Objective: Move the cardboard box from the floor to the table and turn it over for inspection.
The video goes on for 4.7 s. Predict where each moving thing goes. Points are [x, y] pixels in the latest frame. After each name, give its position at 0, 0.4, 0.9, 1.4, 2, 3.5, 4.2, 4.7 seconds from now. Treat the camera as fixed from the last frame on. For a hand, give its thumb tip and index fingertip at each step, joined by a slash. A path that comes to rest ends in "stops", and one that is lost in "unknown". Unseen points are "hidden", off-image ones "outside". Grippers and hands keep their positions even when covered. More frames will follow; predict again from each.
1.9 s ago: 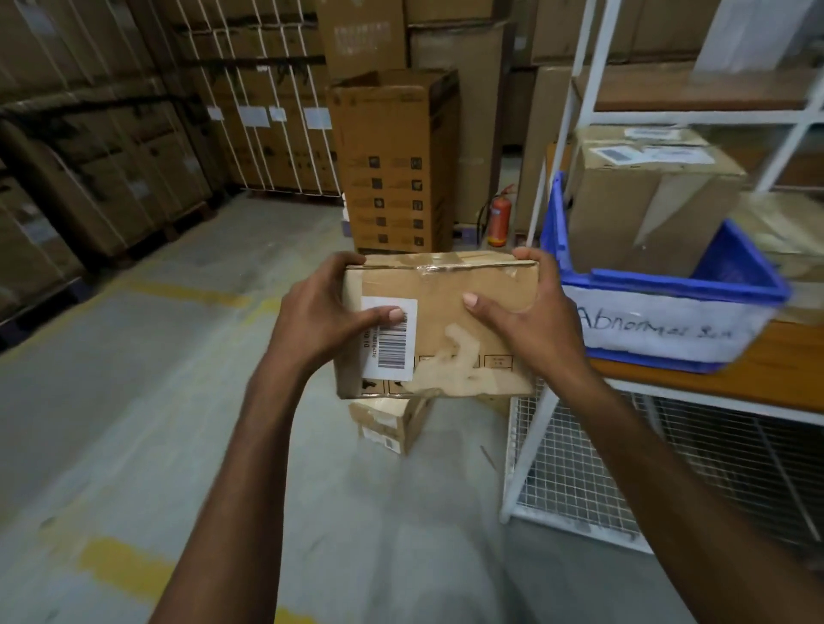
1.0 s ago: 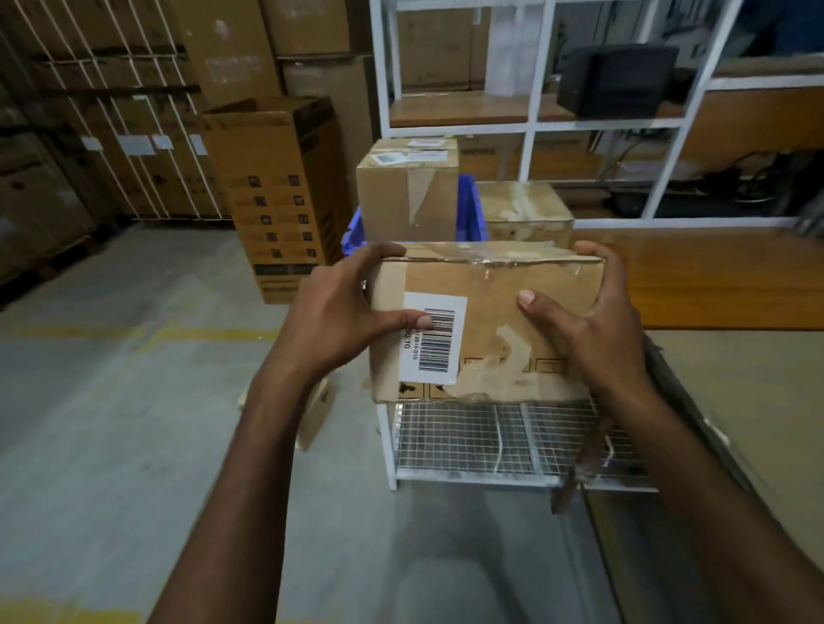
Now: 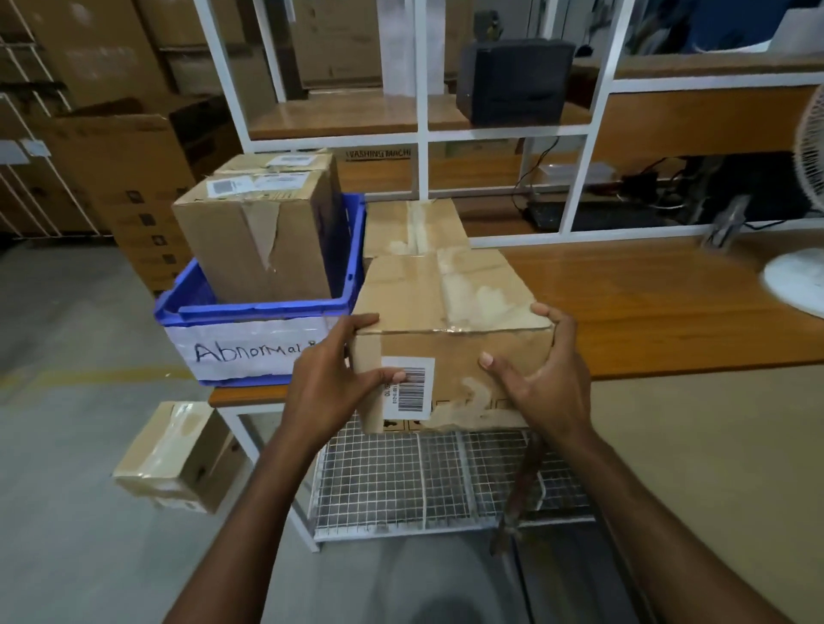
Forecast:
cardboard box with barcode label: [451, 337] [440, 334] [431, 326] [435, 325] [431, 331] [436, 302] [432, 298] [436, 307]
left hand: [404, 374]/[373, 316] [408, 390]/[387, 353] [435, 377]/[420, 322] [432, 375]/[422, 323] [410, 382]/[355, 346] [431, 314]/[414, 250] [427, 302]/[408, 250] [395, 295]/[339, 241]
right hand: [484, 355]/[534, 308] [468, 384]/[499, 347] [433, 379]/[448, 333] [436, 378]/[447, 326] [458, 393]/[482, 336] [453, 280]/[455, 250] [450, 276]/[462, 247] [472, 312]/[544, 252]

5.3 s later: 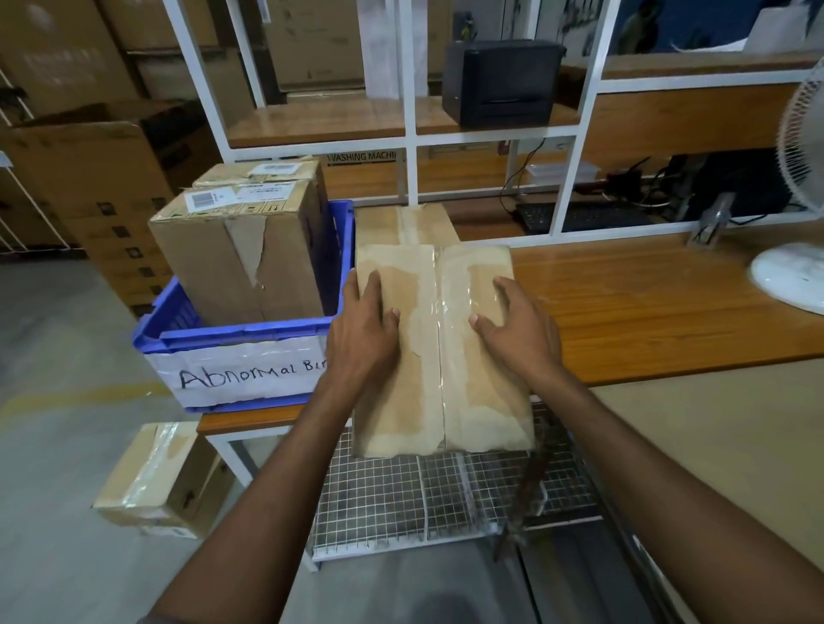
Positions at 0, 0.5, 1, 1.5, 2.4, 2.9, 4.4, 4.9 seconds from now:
cardboard box with barcode label: [440, 347] [435, 364] [434, 364] [434, 361] [435, 364] [455, 320] [470, 300] [472, 330]
left hand: [397, 308]/[378, 275] [401, 328]/[395, 314] [420, 353]/[411, 342] [422, 354]/[417, 336] [413, 398]/[408, 364] [416, 264]/[401, 235] [428, 317]/[368, 264] [363, 322]/[398, 316]
right hand: [474, 315]/[500, 277] [461, 333]/[458, 317] [445, 353]/[445, 335] [446, 354]/[444, 333] [461, 391]/[480, 356] [476, 248]/[500, 239] [476, 312]/[504, 269] [447, 351]/[384, 263]

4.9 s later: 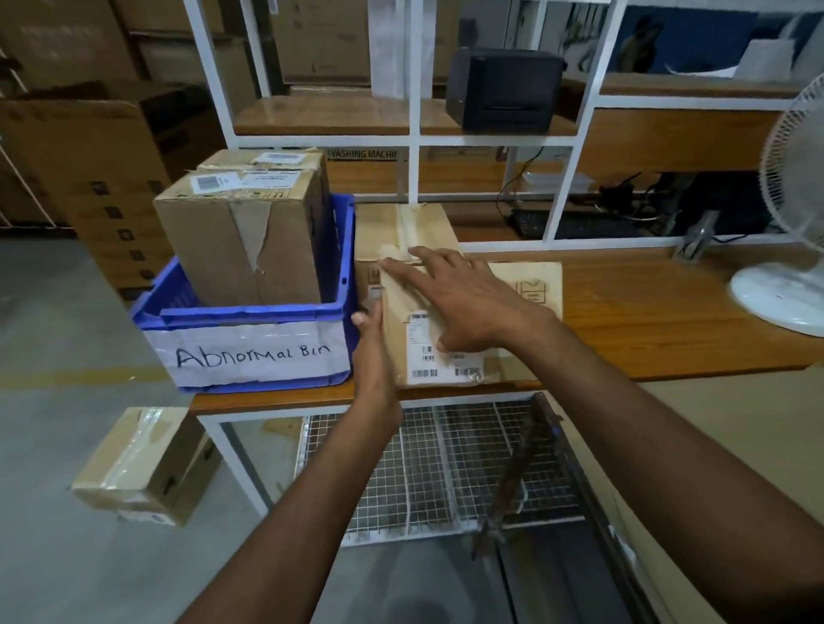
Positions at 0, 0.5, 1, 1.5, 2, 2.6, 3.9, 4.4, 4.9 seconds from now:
cardboard box with barcode label: [466, 322] [448, 325] [434, 333] [433, 332] [434, 331] [444, 340] [445, 326] [442, 317] [438, 315]
left hand: [363, 308]/[395, 306] [423, 277]/[408, 277] [442, 326]/[418, 303] [460, 358]/[419, 297] [452, 361]/[427, 296] [426, 349]/[371, 292] [464, 324]/[432, 263] [428, 366]/[381, 308] [406, 271]/[393, 246]
right hand: [441, 341]/[386, 252] [457, 349]/[464, 250] [448, 382]/[476, 317] [437, 368]/[442, 293] [436, 369]/[441, 294] [472, 359]/[516, 288] [454, 287]/[460, 260] [462, 350]/[526, 299] [457, 290]/[472, 253]

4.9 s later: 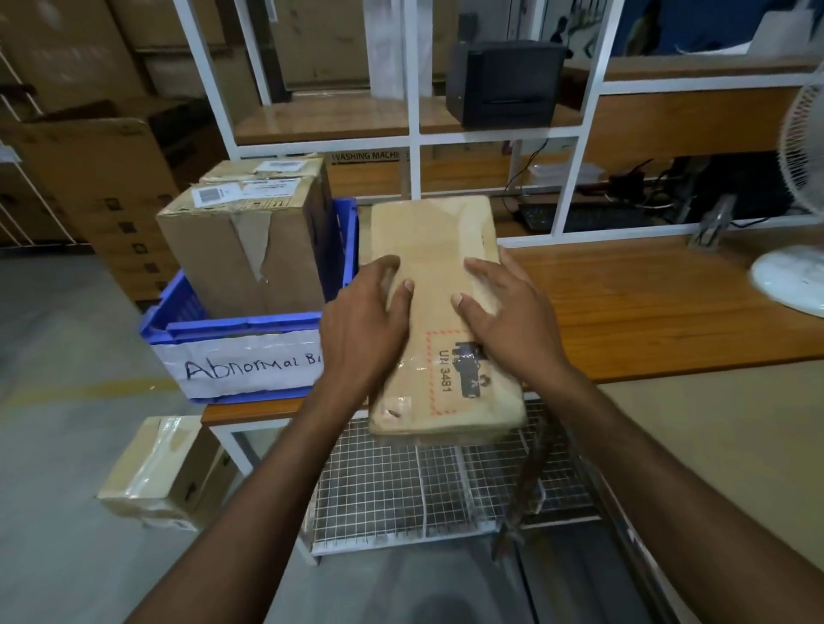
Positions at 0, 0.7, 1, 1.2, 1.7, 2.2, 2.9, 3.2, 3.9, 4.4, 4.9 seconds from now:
cardboard box with barcode label: [440, 319] [435, 359] [435, 358] [441, 361] [439, 362] [434, 356] [441, 348] [449, 343] [456, 283] [462, 258] [451, 210]
left hand: [405, 276]/[391, 251] [416, 321]/[417, 294] [422, 326]/[410, 289] [430, 349]/[411, 299] [412, 460]/[416, 341] [418, 387]/[389, 326] [379, 395]/[406, 411] [400, 403]/[427, 431] [434, 370]/[384, 339] [414, 351]/[369, 305] [411, 253]/[367, 221]
right hand: [459, 294]/[473, 255] [431, 326]/[435, 297] [426, 384]/[437, 298] [444, 396]/[441, 300] [442, 435]/[435, 327] [447, 393]/[441, 317] [370, 344]/[433, 302] [397, 358]/[452, 308] [507, 352]/[555, 276] [502, 354]/[546, 309] [494, 264]/[528, 220]

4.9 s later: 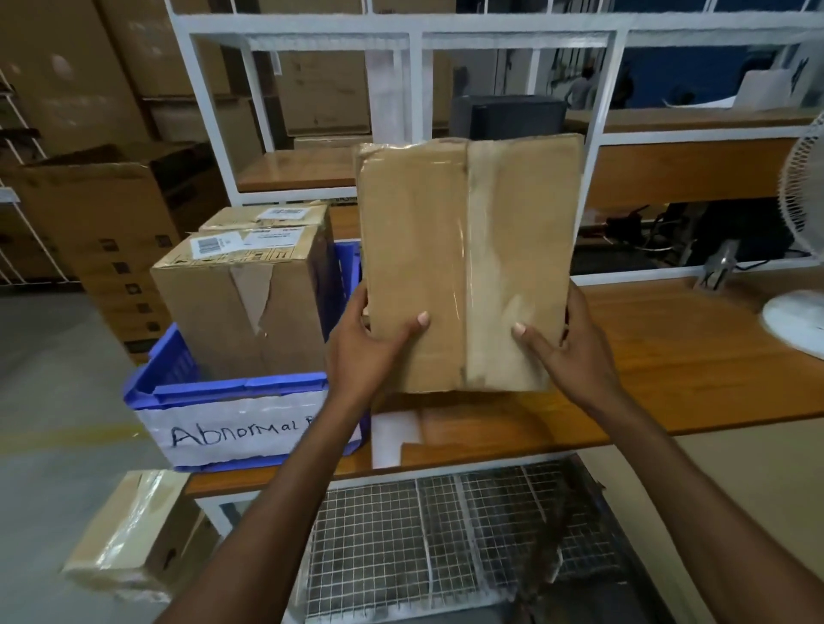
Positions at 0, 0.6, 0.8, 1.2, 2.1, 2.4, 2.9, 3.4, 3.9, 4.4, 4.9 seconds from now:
cardboard box with barcode label: [466, 265] [443, 271] [437, 256] [419, 251] [418, 254] [420, 253] stops
left hand: [428, 313]/[378, 277] [399, 223]/[379, 213] [414, 231]/[370, 197] [393, 249]/[367, 204] [392, 264]/[376, 223] [392, 264]/[376, 222] [379, 262]/[356, 220] [257, 290]/[247, 273] [110, 356]/[101, 338] outside outside
right hand: [516, 323]/[549, 276] [522, 219]/[500, 223] [492, 233]/[490, 212] [457, 266]/[474, 208] [450, 269]/[464, 212] [451, 271]/[474, 214] [460, 267]/[490, 235] [336, 317]/[339, 302] [158, 383]/[163, 352] outside outside

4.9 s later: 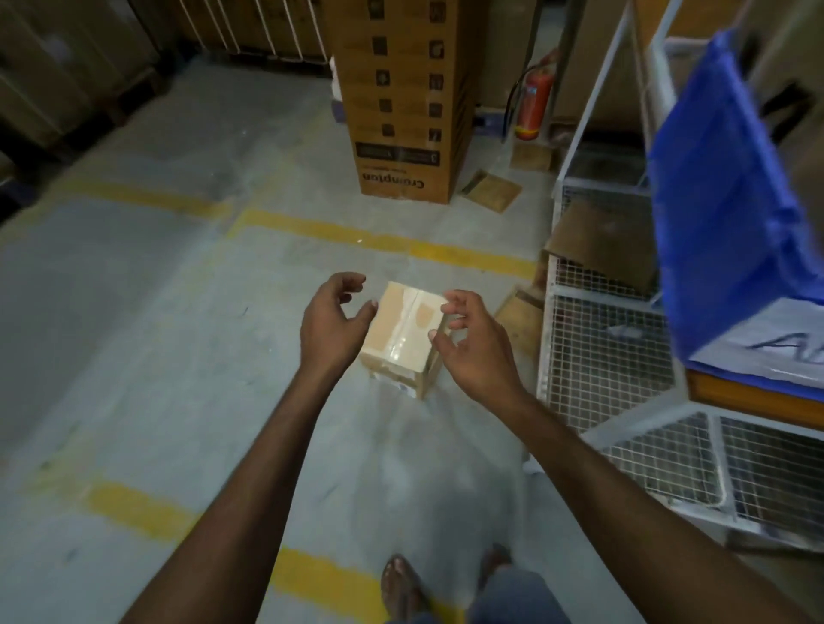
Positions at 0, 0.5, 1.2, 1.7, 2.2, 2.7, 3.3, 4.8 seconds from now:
cardboard box with handling symbols: [406, 332] [406, 332] [399, 331] [396, 319] [368, 272] [355, 262] [617, 541] hidden
left hand: [373, 301]/[363, 282] [361, 318]/[351, 301] [378, 345]/[358, 337] [377, 338]/[357, 328] [348, 282]/[314, 271] [320, 260]/[293, 246] outside/[517, 549] unknown
right hand: [432, 336]/[444, 298] [400, 321]/[414, 303] [404, 356]/[431, 342] [404, 347]/[425, 329] [385, 285]/[398, 270] [378, 282]/[407, 249] outside/[744, 491] unknown

